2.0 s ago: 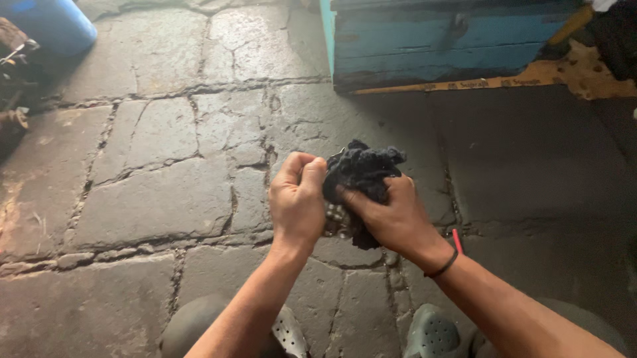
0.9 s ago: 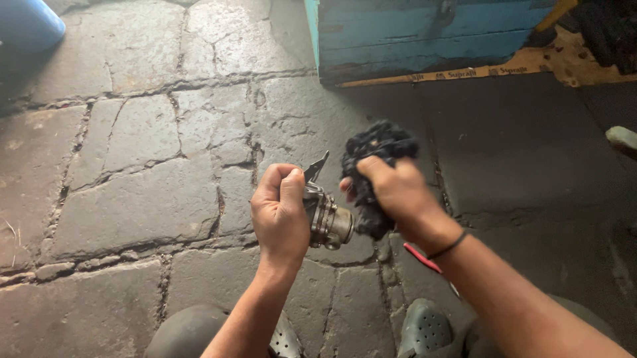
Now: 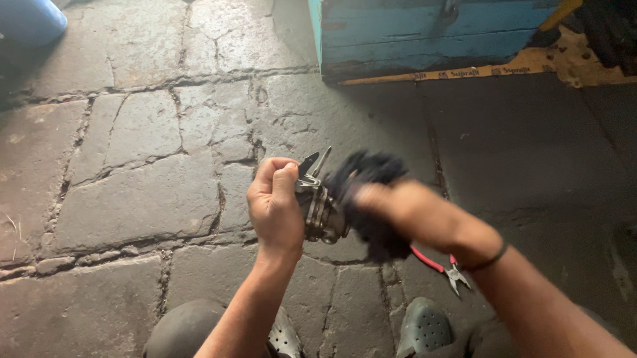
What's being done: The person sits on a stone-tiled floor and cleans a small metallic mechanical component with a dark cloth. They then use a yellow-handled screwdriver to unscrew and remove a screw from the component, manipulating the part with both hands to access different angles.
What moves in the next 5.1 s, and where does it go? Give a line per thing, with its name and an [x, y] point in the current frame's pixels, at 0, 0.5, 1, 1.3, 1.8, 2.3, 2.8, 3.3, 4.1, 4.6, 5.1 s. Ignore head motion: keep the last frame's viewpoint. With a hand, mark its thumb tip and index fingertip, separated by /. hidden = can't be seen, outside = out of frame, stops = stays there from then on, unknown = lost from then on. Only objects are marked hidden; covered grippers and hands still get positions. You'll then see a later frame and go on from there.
small metal mechanical component: [318, 211] [314, 211] [307, 206] [305, 211] [293, 202] [307, 217] [310, 227] [318, 231] [294, 221] [292, 210] [265, 184]
dark cloth rag: [370, 199] [350, 198] [434, 182] [392, 199] [321, 224] [415, 181] [371, 233] [360, 243] [407, 199] [388, 229] [369, 260]
yellow and green screwdriver: [320, 165] [320, 168] [312, 165] [310, 166] [298, 154] [310, 162] [320, 175] [336, 183] [318, 221] [313, 221] [363, 147]
left hand: [288, 166]/[301, 172] [290, 167]/[301, 173] [269, 169]/[284, 163] [269, 174]/[286, 164] [271, 177]/[285, 165] [269, 186]/[294, 167] [280, 196]/[302, 180] [300, 201]/[317, 192] [268, 181]/[291, 177] [258, 177]/[291, 172] [224, 163]/[246, 166]
right hand: [357, 194]/[350, 212] [341, 205]/[345, 213] [457, 122]/[407, 169] [379, 185]/[366, 180] [321, 250]/[328, 214] [452, 151]/[423, 155] [370, 230]/[354, 226] [324, 225]/[338, 209] [399, 177]/[397, 165] [334, 256]/[332, 218] [377, 193]/[368, 192]

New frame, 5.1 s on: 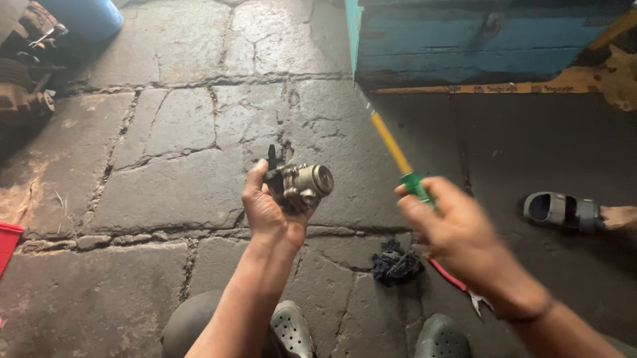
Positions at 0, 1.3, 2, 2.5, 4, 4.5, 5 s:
yellow and green screwdriver: [398, 157] [371, 226] [371, 235] [367, 232] [359, 234] [370, 238] [371, 241]
right hand: [409, 203]/[399, 201] [403, 246]/[395, 223] [408, 235]/[401, 260] [398, 256]/[392, 229] [399, 262]/[379, 234] [397, 260]/[371, 234] [399, 249]/[376, 241]

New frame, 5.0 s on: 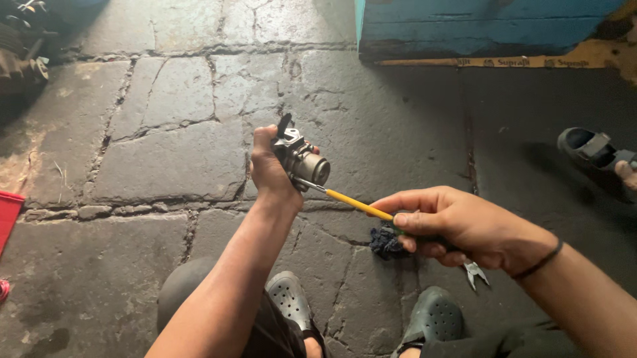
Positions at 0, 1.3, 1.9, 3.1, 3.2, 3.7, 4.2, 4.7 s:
small metal mechanical component: [301, 161] [301, 165] [302, 163] [303, 150] [305, 146] [302, 152] stops
yellow and green screwdriver: [370, 210] [369, 203] [376, 201] [393, 170] [396, 178] [376, 182] [369, 178] [368, 181]
left hand: [273, 129]/[285, 132] [271, 130]/[283, 138] [269, 130]/[282, 137] [273, 130]/[293, 133] [281, 130]/[296, 131] [287, 123]/[295, 133] [283, 129]/[313, 134] [286, 131]/[315, 136]
right hand: [399, 218]/[375, 210] [403, 226]/[387, 200] [413, 210]/[392, 201] [429, 192]/[424, 171] [432, 198]/[424, 174] [406, 203]/[405, 179] [398, 204]/[390, 178] [397, 211]/[385, 181]

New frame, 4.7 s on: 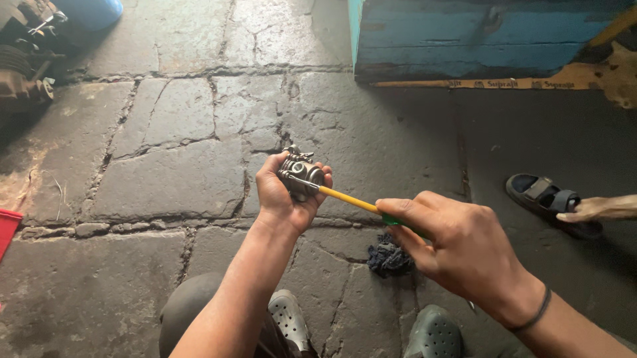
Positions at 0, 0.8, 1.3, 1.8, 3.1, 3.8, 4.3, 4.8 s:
yellow and green screwdriver: [362, 204] [362, 220] [360, 222] [358, 220] [372, 221] [364, 208] [365, 216] [377, 224]
right hand: [391, 232]/[379, 203] [385, 227]/[360, 237] [373, 241]/[360, 244] [373, 248]/[369, 214] [405, 226]/[374, 222] [371, 227]/[382, 223] [371, 224]/[391, 251] [404, 226]/[373, 230]

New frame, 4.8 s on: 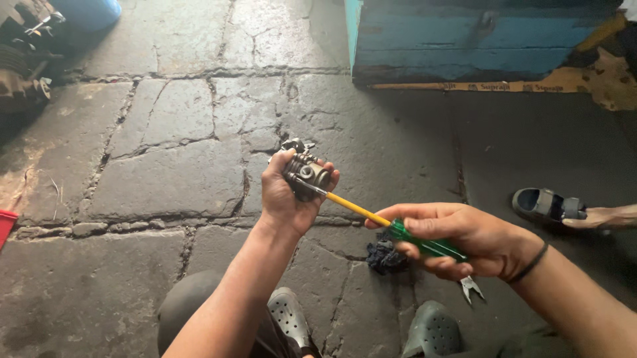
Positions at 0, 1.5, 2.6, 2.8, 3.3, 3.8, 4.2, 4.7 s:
yellow and green screwdriver: [376, 219] [364, 205] [365, 215] [368, 226] [362, 207] [361, 226] [362, 210] [370, 200]
left hand: [290, 149]/[309, 155] [285, 159]/[297, 165] [292, 156]/[306, 163] [293, 151]/[310, 155] [285, 148]/[303, 155] [291, 152]/[309, 159] [285, 143]/[307, 151] [293, 153]/[305, 158]
right hand: [403, 219]/[372, 224] [373, 220]/[385, 218] [381, 233]/[372, 223] [390, 222]/[367, 252] [369, 220]/[385, 220] [371, 232]/[371, 255] [383, 219]/[368, 225] [376, 214]/[385, 219]

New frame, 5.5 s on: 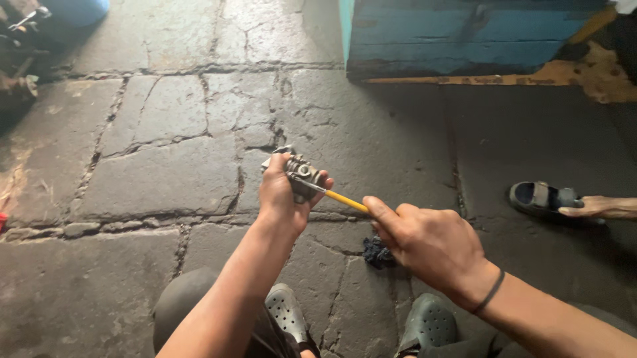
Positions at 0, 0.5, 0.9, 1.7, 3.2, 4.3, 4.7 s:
small metal mechanical component: [301, 174] [305, 163] [298, 173] [288, 160] [296, 154] [297, 146] [284, 142]
yellow and green screwdriver: [358, 206] [360, 218] [368, 223] [365, 209] [363, 196] [383, 221] [362, 202]
left hand: [286, 154]/[300, 161] [288, 141]/[307, 144] [281, 153]/[298, 157] [266, 141]/[291, 137] [289, 129]/[294, 139] [289, 139]/[295, 131] [244, 118]/[287, 128]
right hand: [376, 231]/[368, 209] [375, 229]/[358, 238] [385, 239]/[358, 220] [386, 229]/[375, 214] [383, 210]/[366, 219] [379, 235]/[374, 228] [377, 220]/[360, 207]

